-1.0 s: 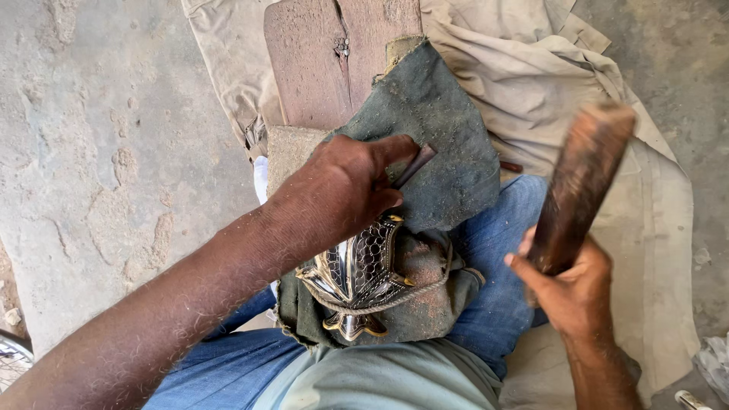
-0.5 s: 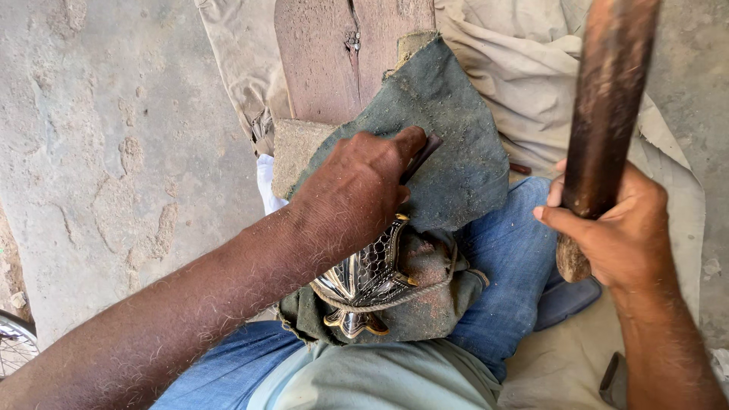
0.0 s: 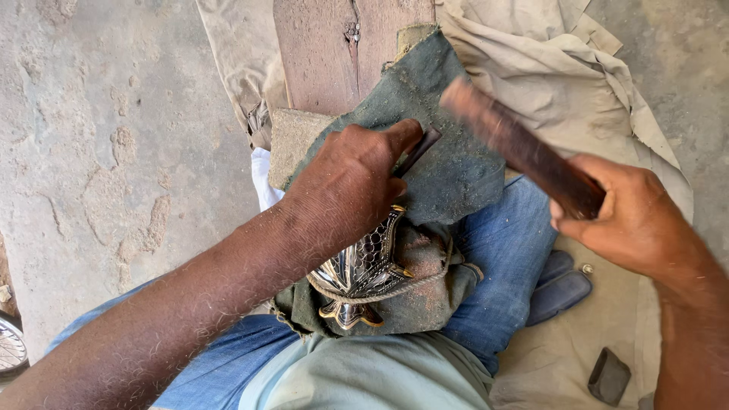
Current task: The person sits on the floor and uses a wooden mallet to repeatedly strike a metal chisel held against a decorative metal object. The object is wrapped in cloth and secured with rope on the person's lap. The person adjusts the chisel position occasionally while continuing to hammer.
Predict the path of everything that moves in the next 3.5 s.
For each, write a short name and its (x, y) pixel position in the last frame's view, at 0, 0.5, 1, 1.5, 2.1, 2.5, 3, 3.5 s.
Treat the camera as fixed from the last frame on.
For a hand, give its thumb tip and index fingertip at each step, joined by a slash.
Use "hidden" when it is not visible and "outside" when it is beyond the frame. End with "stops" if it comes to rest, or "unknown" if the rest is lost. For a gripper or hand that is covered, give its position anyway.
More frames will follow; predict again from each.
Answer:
long wooden mallet stick: (524, 150) (645, 155) (581, 137) (573, 180) (557, 263) (610, 178) (569, 148) (700, 94)
metal chisel: (415, 154) (411, 154) (419, 154) (415, 146) (391, 150) (378, 157) (383, 142) (395, 148)
left hand: (402, 192)/(418, 129) (402, 190)/(414, 127) (406, 184)/(422, 127) (409, 182)/(415, 120) (402, 187)/(389, 134) (387, 197)/(372, 163) (394, 178)/(384, 126) (398, 185)/(401, 128)
right hand: (548, 226)/(550, 201) (578, 181)/(612, 139) (592, 201)/(607, 182) (609, 208)/(619, 192) (456, 265)/(474, 251) (462, 257)/(477, 241) (472, 263)/(496, 233) (553, 205)/(581, 191)

